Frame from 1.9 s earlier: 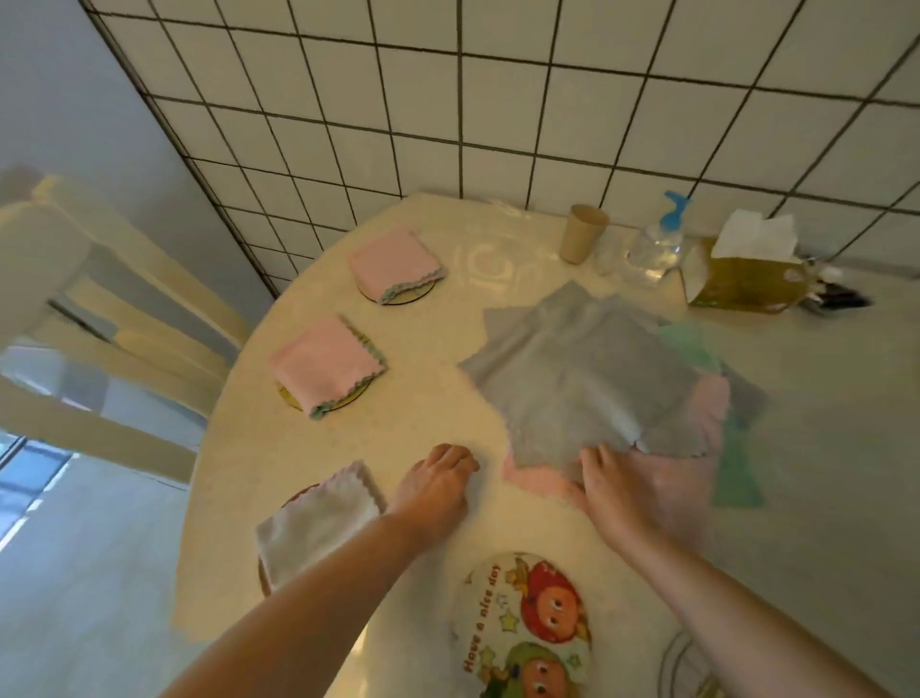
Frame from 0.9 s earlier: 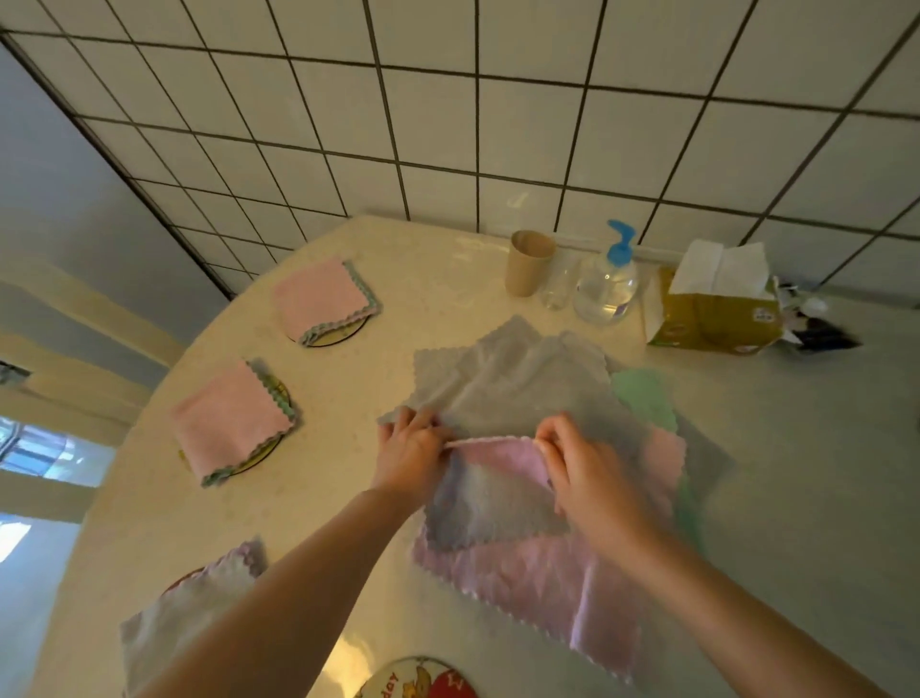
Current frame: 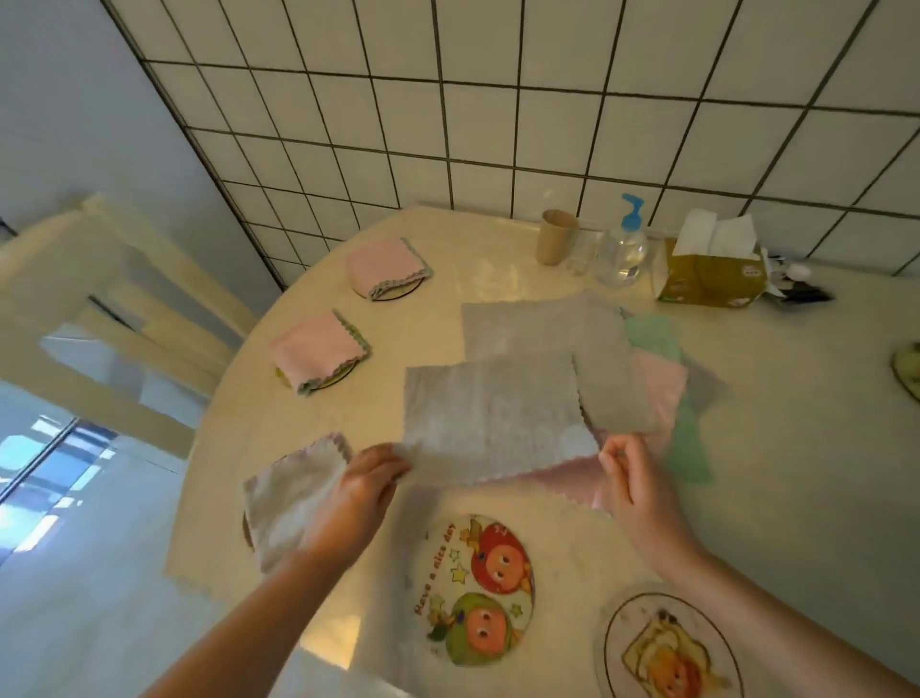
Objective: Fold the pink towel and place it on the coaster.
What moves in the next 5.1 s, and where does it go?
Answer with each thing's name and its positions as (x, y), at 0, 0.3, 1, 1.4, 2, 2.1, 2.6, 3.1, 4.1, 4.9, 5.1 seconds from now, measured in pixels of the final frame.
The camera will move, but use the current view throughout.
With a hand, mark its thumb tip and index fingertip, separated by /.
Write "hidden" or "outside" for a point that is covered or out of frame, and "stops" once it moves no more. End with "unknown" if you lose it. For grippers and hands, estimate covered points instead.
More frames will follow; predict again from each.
gray and mauve-pink towel with a crease: (496, 420) (488, 559) (496, 558) (497, 546) (502, 545) (501, 544) (496, 547) (497, 545) (528, 689) (486, 614) (484, 612)
left hand: (398, 487)/(407, 471) (384, 655)/(401, 644) (399, 508)/(398, 516) (405, 486)/(401, 502) (423, 503)/(422, 479) (466, 563)/(476, 524) (402, 645)/(406, 568) (399, 626)/(388, 578) outside (441, 626)/(451, 615) (435, 622)/(443, 617)
right hand: (602, 454)/(601, 469) (618, 653)/(607, 643) (613, 525)/(616, 528) (607, 506)/(609, 510) (611, 502)/(620, 498) (591, 529)/(592, 510) (608, 640)/(560, 591) (601, 687)/(556, 606) outside/(562, 685) (515, 570)/(522, 583) (514, 563)/(521, 577)

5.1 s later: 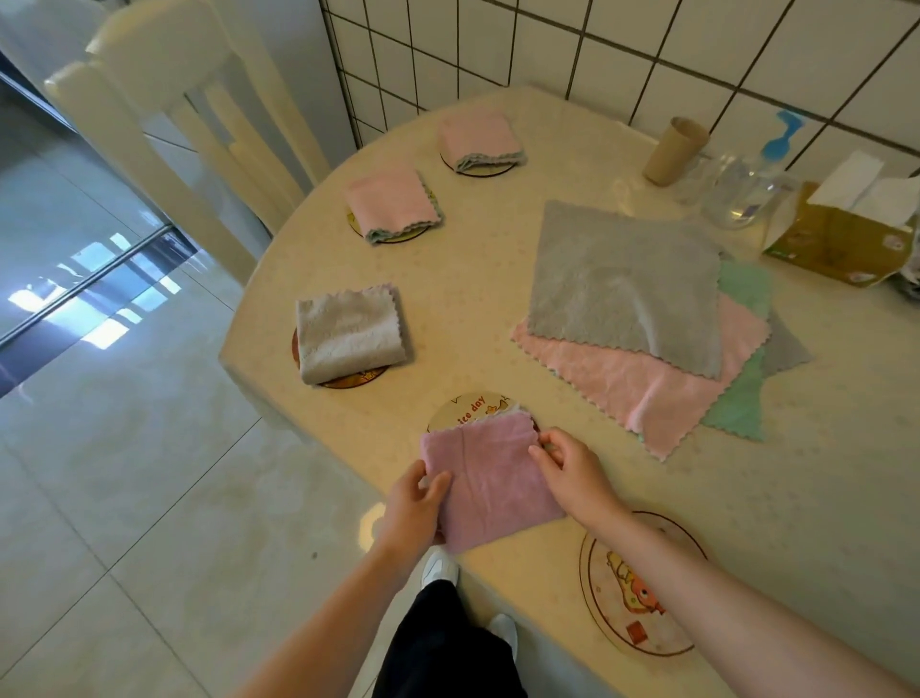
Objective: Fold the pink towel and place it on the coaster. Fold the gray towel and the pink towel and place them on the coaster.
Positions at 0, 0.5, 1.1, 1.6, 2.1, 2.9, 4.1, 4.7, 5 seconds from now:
gray and mauve-pink towel with a crease: (492, 478) (488, 477) (488, 480) (487, 468) (488, 458) (499, 468) stops
gray and mauve-pink quilted towel: (627, 285) (627, 285) (627, 285) (627, 285) (627, 285) (627, 285) (694, 268) (718, 573) (731, 548)
left hand: (446, 470)/(453, 470) (462, 522)/(455, 457) (447, 471)/(419, 445) (447, 443)/(443, 469) (436, 430)/(427, 430) (504, 379)/(514, 359) (621, 261)/(622, 251) outside/(670, 689) (640, 558)/(660, 534)
right hand: (532, 448)/(535, 461) (528, 447)/(540, 442) (534, 489)/(552, 497) (517, 458)/(502, 445) (541, 453)/(551, 465) (662, 399)/(652, 384) (842, 330)/(822, 310) outside (901, 593)/(906, 601)

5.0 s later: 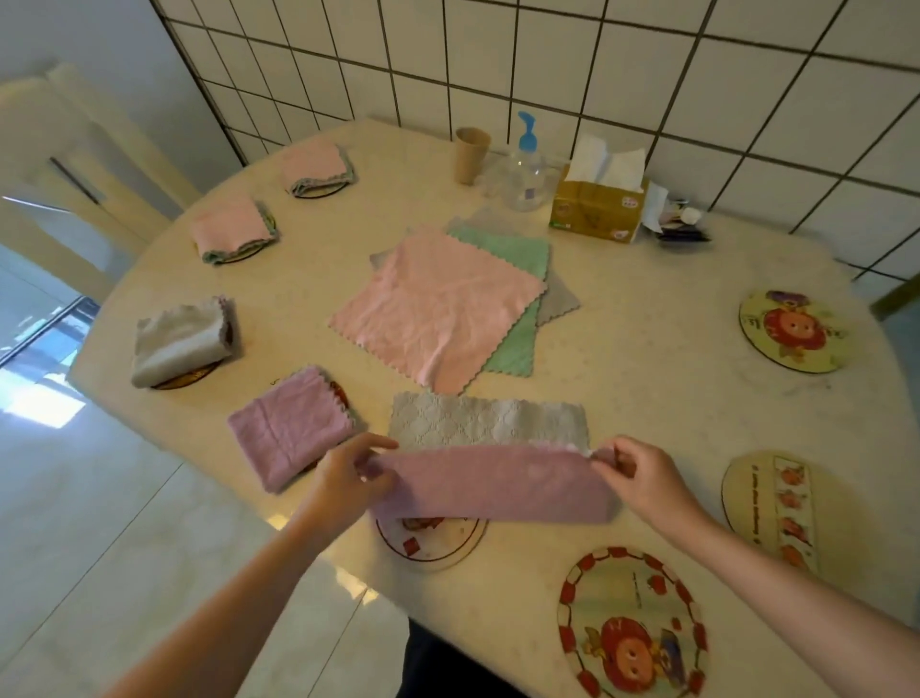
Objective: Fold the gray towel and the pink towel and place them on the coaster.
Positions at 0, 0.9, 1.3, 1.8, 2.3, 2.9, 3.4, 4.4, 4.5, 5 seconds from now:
gray and mauve-pink quilted towel: (492, 463) (494, 445) (491, 448) (488, 443) (505, 484) (493, 523) (480, 487) (480, 485) (481, 486) (465, 484)
left hand: (390, 477)/(399, 452) (412, 405)/(405, 382) (477, 527)/(481, 477) (457, 504)/(438, 468) (529, 551)/(532, 507) (505, 596)/(518, 562) (440, 482)/(453, 502) (435, 496)/(426, 455) (426, 495)/(427, 471) (421, 468)/(413, 469)
right hand: (593, 467)/(595, 472) (587, 415)/(599, 412) (598, 540)/(539, 489) (588, 536)/(537, 492) (582, 562)/(570, 570) (589, 581)/(528, 556) (516, 476)/(533, 492) (522, 454)/(536, 455) (522, 466)/(540, 463) (504, 468)/(510, 469)

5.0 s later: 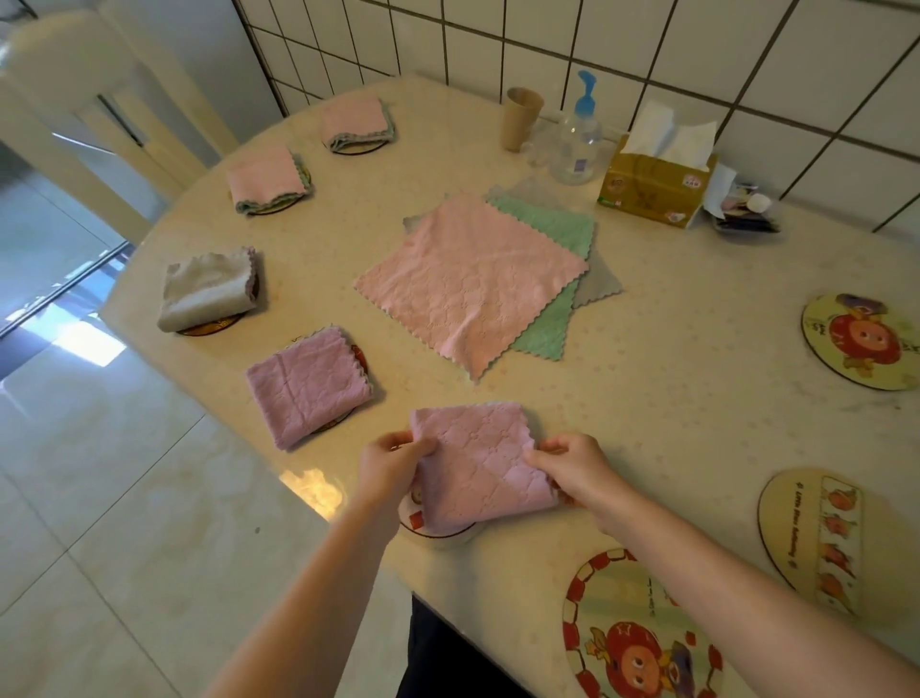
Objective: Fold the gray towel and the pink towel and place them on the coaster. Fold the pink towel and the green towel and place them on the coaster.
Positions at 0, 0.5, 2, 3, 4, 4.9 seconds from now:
gray and mauve-pink quilted towel: (480, 463) (436, 485) (426, 482) stops
pink towel with green reverse: (471, 282) (471, 282) (486, 215) (671, 547) (649, 497) (650, 496)
left hand: (437, 441)/(428, 442) (382, 470)/(369, 467) (389, 230)/(406, 213) (563, 631)/(591, 615) (542, 442)/(536, 468) (638, 620)/(629, 543)
right hand: (523, 451)/(529, 453) (477, 472)/(487, 467) (571, 196)/(560, 194) (826, 656)/(841, 682) (760, 455)/(766, 460) (779, 620)/(715, 548)

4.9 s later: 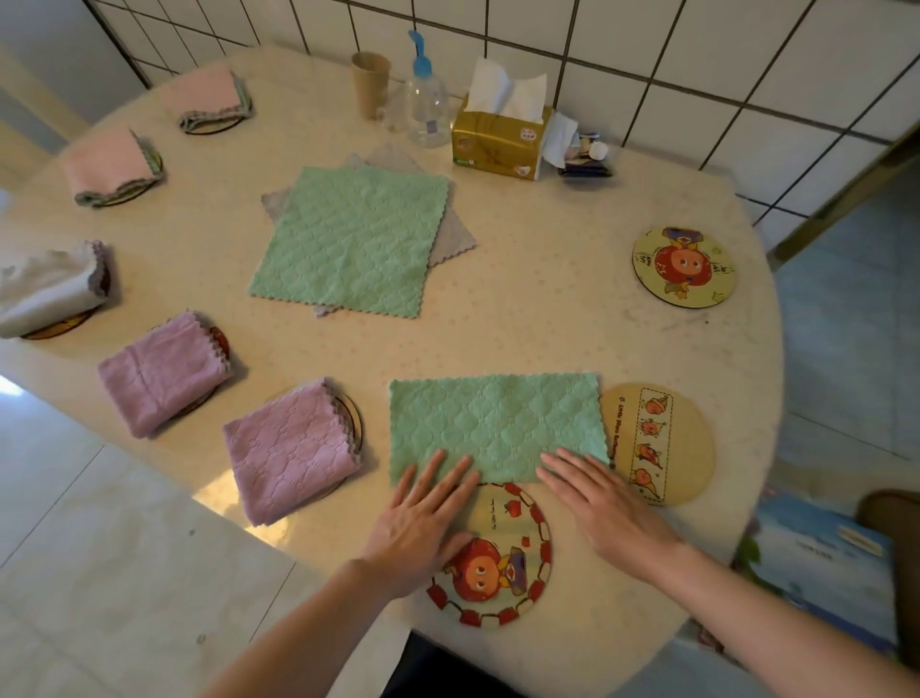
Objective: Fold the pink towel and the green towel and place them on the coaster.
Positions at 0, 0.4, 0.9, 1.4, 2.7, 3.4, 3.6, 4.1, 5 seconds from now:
pink towel with green reverse: (497, 427) (496, 428) (494, 427) (533, 452) (520, 461) (513, 458) (512, 457) (522, 456) (479, 536)
left hand: (476, 533)/(473, 470) (433, 524)/(426, 474) (459, 483)/(445, 468) (582, 535)/(574, 484) (486, 474)/(492, 483) (490, 476)/(467, 443) (491, 472)/(462, 436) (499, 437)/(461, 416) (423, 553)/(413, 543)
right hand: (602, 514)/(546, 463) (613, 520)/(566, 472) (598, 485)/(561, 460) (616, 549)/(589, 543) (567, 445)/(576, 461) (555, 425)/(565, 433) (558, 429)/(567, 424) (540, 445)/(565, 410) (508, 509)/(509, 482)

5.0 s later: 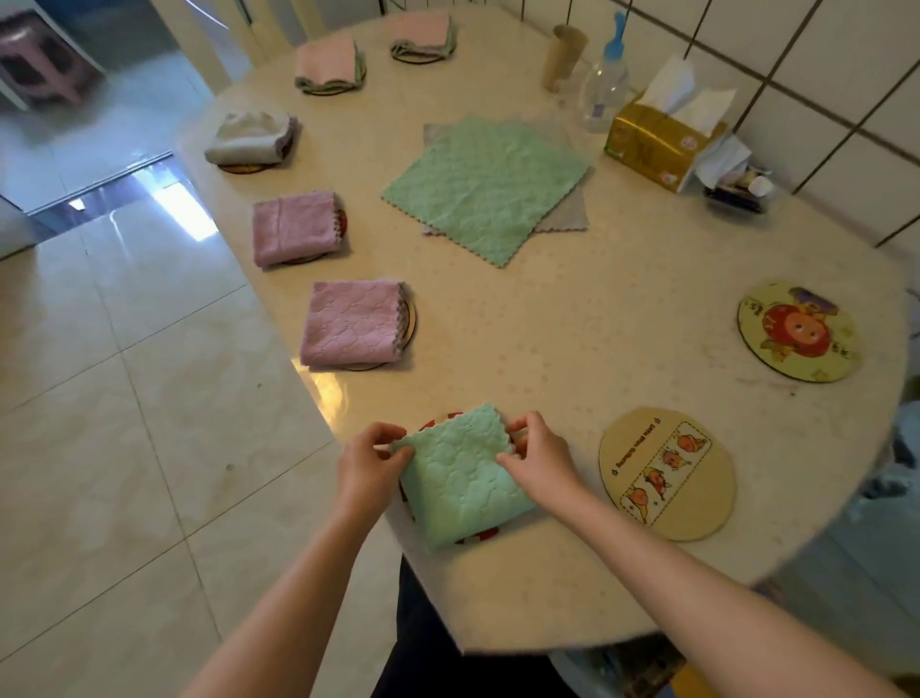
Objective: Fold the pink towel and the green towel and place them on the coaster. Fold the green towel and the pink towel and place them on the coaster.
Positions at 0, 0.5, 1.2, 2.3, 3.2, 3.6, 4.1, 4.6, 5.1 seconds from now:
green towel with pink reverse: (487, 189) (487, 189) (487, 189) (520, 165) (555, 364) (552, 360) (552, 361) (555, 350) (554, 352)
left hand: (410, 448)/(406, 437) (400, 394)/(406, 378) (442, 247)/(459, 221) (424, 148)/(430, 136) (459, 387)/(463, 382) (481, 302)/(472, 316) (480, 291)/(472, 306) (544, 406)/(556, 368) (483, 383)/(491, 354)
right hand: (497, 453)/(510, 432) (543, 397)/(534, 386) (497, 283)/(502, 265) (581, 191)/(579, 156) (658, 426)/(646, 425) (652, 331)/(649, 349) (654, 326)/(651, 339) (611, 419)/(589, 380) (644, 454)/(613, 406)

